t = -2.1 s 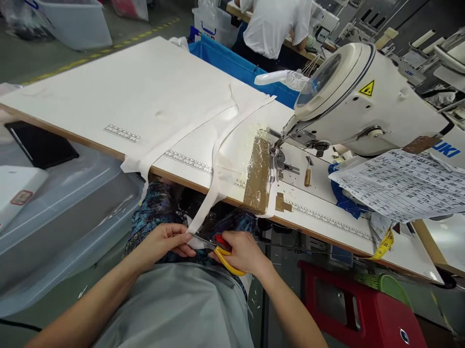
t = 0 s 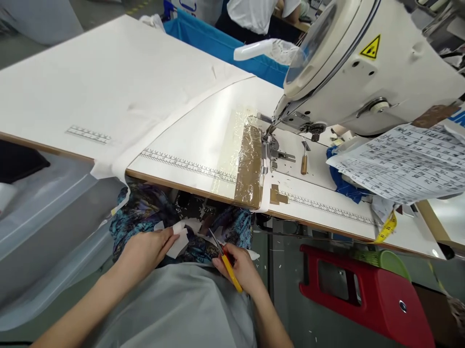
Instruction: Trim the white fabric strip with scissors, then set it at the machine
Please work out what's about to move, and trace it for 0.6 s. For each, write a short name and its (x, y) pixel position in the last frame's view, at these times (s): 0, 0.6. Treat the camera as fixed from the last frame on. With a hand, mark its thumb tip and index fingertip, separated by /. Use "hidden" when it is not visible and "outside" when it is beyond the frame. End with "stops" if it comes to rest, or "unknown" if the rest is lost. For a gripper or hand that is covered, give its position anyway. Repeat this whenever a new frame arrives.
red and yellow scissors: (226, 262) (222, 250)
shorter white fabric strip: (178, 240) (202, 243)
left hand: (177, 236)/(168, 247) (201, 244)/(201, 239)
right hand: (213, 259)/(223, 263) (208, 247)/(212, 242)

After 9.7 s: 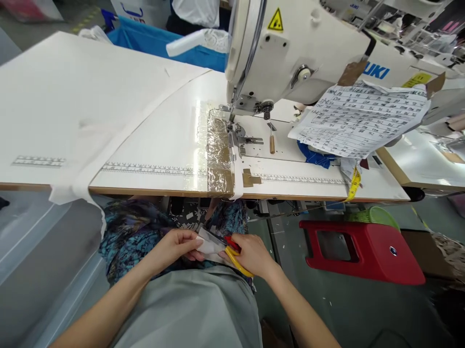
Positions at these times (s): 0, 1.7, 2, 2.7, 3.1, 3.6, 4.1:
red and yellow scissors: (230, 250) (303, 273) (358, 209) (275, 252) (267, 251) (263, 254) (271, 247)
shorter white fabric strip: (209, 247) (244, 259) (244, 259) (244, 259) (244, 259) (244, 259) hidden
long white fabric strip: (116, 137) (152, 193) (172, 206) (185, 194) (185, 192) (182, 194) (179, 195)
right hand: (222, 251)/(238, 253) (281, 293)/(280, 276) (330, 205)/(331, 209) (261, 251)/(278, 256) (254, 251)/(274, 255) (250, 251)/(269, 257) (254, 246)/(257, 243)

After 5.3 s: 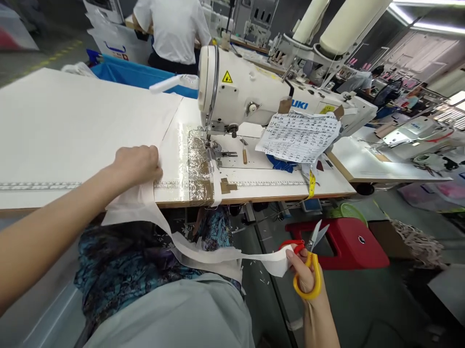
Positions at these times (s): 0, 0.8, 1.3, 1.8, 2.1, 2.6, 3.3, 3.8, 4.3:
red and yellow scissors: (307, 259) (314, 291) (249, 277) (191, 270) (187, 268) (186, 266) (204, 268) (208, 259) (201, 257)
long white fabric strip: (145, 201) (139, 204) (155, 201) (150, 197) (148, 198) (148, 195) (151, 179) (111, 197) (116, 200)
left hand: (158, 161)/(150, 160) (95, 164)/(105, 183) (157, 251)/(162, 255) (143, 265)/(147, 276) (144, 264)/(148, 275) (142, 261)/(145, 276) (156, 241)/(171, 238) (165, 255)/(158, 269) (168, 243)/(169, 257)
right hand: (287, 248)/(288, 251) (296, 283)/(298, 284) (235, 275)/(242, 281) (176, 286)/(198, 271) (174, 285)/(193, 267) (174, 280)/(193, 264) (187, 275)/(207, 267) (195, 269)/(211, 270) (187, 270)/(207, 260)

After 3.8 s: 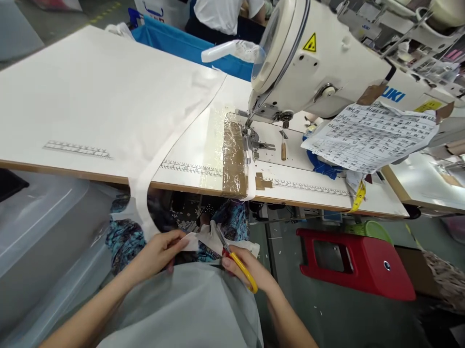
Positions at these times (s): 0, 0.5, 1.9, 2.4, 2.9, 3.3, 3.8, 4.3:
red and yellow scissors: (232, 256) (226, 253) (223, 242) (325, 267) (262, 259) (215, 252) (212, 252) (208, 248)
long white fabric strip: (147, 174) (153, 179) (151, 173) (155, 170) (179, 167) (185, 170) stops
left hand: (190, 242)/(182, 253) (199, 234)/(196, 246) (207, 218)/(203, 222) (177, 123)/(171, 125) (175, 233)/(176, 241) (177, 239)/(181, 248) (179, 238)/(181, 249) (181, 239)/(183, 250)
right hand: (221, 264)/(233, 267) (211, 263)/(230, 257) (211, 244)/(220, 245) (301, 258)/(301, 266) unknown

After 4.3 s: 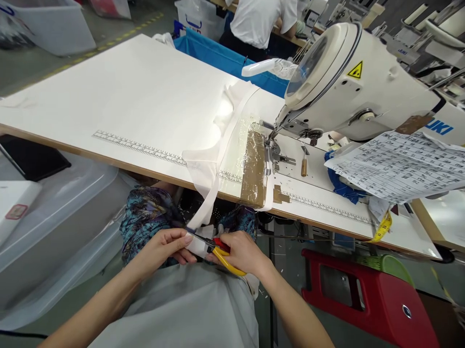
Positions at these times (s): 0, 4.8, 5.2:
red and yellow scissors: (218, 251) (272, 296) (264, 283)
long white fabric strip: (209, 169) (237, 226) (205, 194)
left hand: (197, 238)/(195, 249) (265, 278)/(249, 263) (257, 261)/(243, 260)
right hand: (207, 258)/(229, 254) (261, 295)/(268, 302) (252, 287)/(266, 292)

